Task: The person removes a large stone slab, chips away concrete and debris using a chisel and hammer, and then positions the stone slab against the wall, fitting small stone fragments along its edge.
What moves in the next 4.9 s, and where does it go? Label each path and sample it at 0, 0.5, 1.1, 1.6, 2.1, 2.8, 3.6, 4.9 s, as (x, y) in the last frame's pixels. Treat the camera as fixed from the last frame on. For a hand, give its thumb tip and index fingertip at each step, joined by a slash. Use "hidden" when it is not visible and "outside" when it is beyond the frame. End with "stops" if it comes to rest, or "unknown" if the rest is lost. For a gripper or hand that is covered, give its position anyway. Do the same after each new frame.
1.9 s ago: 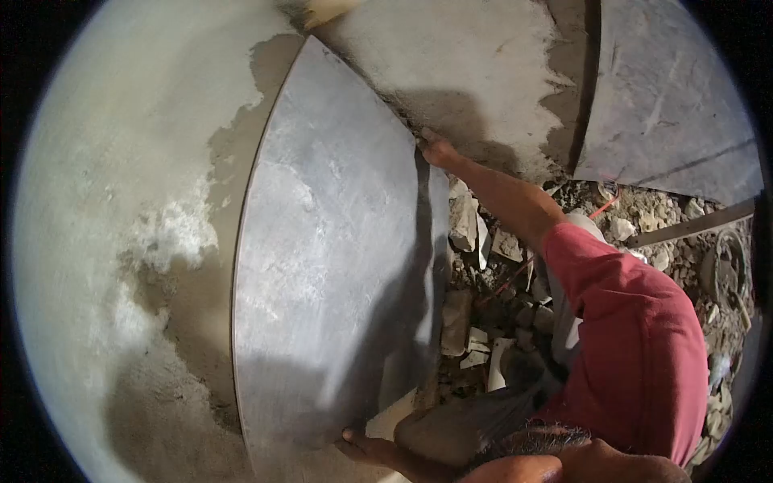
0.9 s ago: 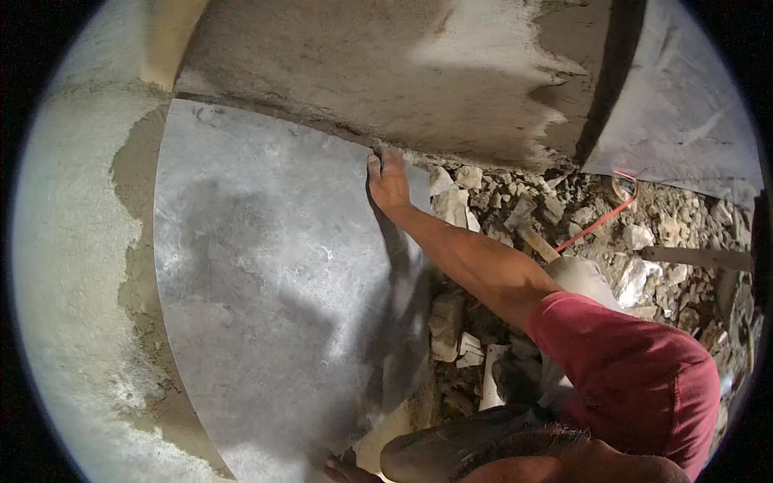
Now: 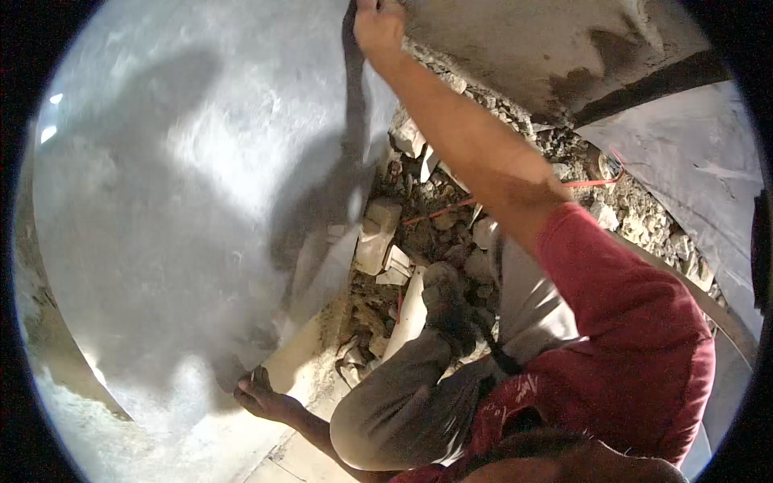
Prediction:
large gray stone slab: (205, 187) (258, 117) stops
wooden-handled hammer: (504, 173) (504, 173) (504, 173) (504, 173) (504, 173) (513, 154) (493, 150) (536, 158)
white tile shard: (429, 163) (429, 163) (426, 169) (449, 233) (446, 237) (468, 152) (468, 158) (454, 184)
left hand: (240, 386)/(247, 377) (362, 305)/(356, 303) (402, 271)/(395, 263) (425, 232)/(417, 222) (441, 235)/(431, 221) (452, 175)/(447, 174) (459, 174)/(457, 161) (437, 191)/(451, 189)
right hand: outside (419, 127)/(424, 118) (431, 181)/(424, 176) (457, 242)/(458, 216) (461, 243)/(465, 229) (510, 181)/(505, 149) (499, 170)/(490, 143) (457, 206)/(446, 190)

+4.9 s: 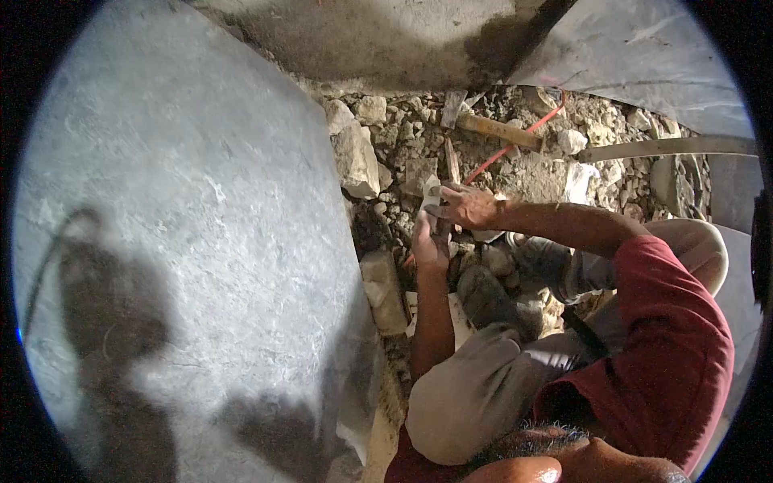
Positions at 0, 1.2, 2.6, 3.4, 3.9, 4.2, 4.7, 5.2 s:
white tile shard: (432, 197) (352, 154) (350, 146) (353, 139) (349, 147) (349, 147) (353, 156) (358, 165)
narrow gray stone shard: hidden hidden hidden hidden (359, 128) (349, 145) (348, 144) (398, 139)
left hand: (424, 213)/(433, 204) (367, 175)/(360, 168) (375, 157)/(365, 155) (379, 157)/(358, 159) (379, 165)/(354, 167) (382, 161)/(366, 160) (371, 158)/(358, 150) (377, 180)/(358, 170)
right hand: (449, 216)/(431, 206) (356, 155)/(356, 139) (363, 147)/(367, 135) (368, 151)/(367, 135) (382, 127)/(380, 122) (361, 140)/(366, 134) (354, 151)/(351, 136) (395, 154)/(390, 137)

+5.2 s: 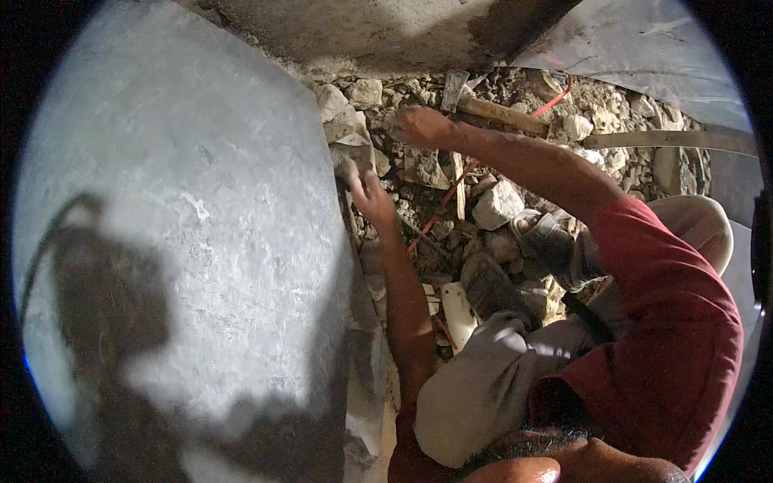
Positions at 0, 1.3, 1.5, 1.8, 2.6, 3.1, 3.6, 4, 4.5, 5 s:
wooden-handled hammer: (494, 114) (476, 117) (454, 145) (454, 143) (513, 111) stops
white tile shard: (356, 157) (431, 163) (428, 164) (429, 167) (421, 192) stops
narrow gray stone shard: (396, 124) hidden hidden hidden (416, 139) (405, 110) (357, 112) (349, 110) (403, 99) (385, 113)
left hand: (376, 170)/(355, 159) (424, 176)/(408, 167) (422, 176)/(406, 166) (427, 174)/(422, 174) (395, 209)/(394, 207) (387, 194)/(371, 189) (368, 148)/(353, 126) (363, 147)/(348, 125) (364, 145)/(350, 121) (433, 188)/(405, 167)
right hand: (394, 141)/(387, 122) (485, 137)/(460, 117) (485, 157)/(462, 134) (478, 157)/(460, 137) (438, 160)/(422, 145) (406, 103)/(402, 93) (357, 108)/(366, 104) (350, 109)/(351, 98) (404, 93)/(404, 82) (388, 111)/(384, 99)

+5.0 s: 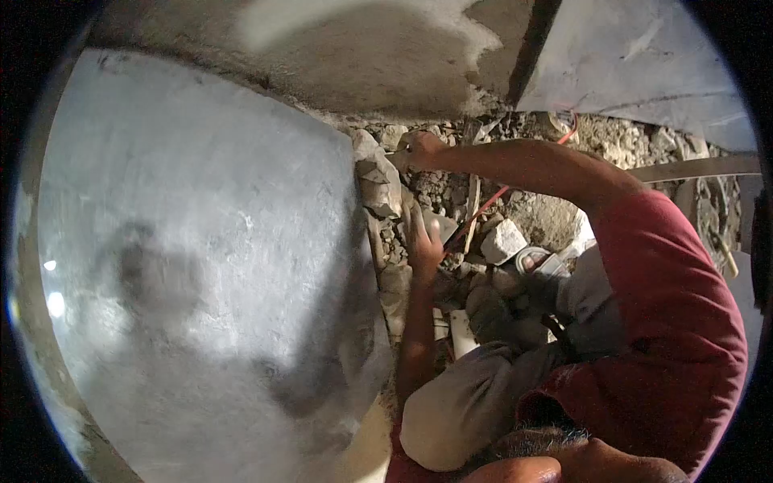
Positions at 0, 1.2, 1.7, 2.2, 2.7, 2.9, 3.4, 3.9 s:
narrow gray stone shard: (399, 158) (370, 150) (369, 165) (366, 164) (366, 166) (363, 164) (368, 169) (364, 163)
left hand: (437, 223)/(415, 204) (405, 363)/(395, 356) (422, 300)/(423, 294) (378, 213)/(375, 208) (362, 205)/(365, 192) (365, 202)/(364, 192) stops
right hand: (400, 157)/(400, 146) (377, 153)/(384, 144) (373, 167)/(377, 165) (376, 169)/(369, 153) (377, 172)/(366, 160) (376, 172)/(370, 159) (383, 175)/(383, 169) (374, 172)/(357, 165)

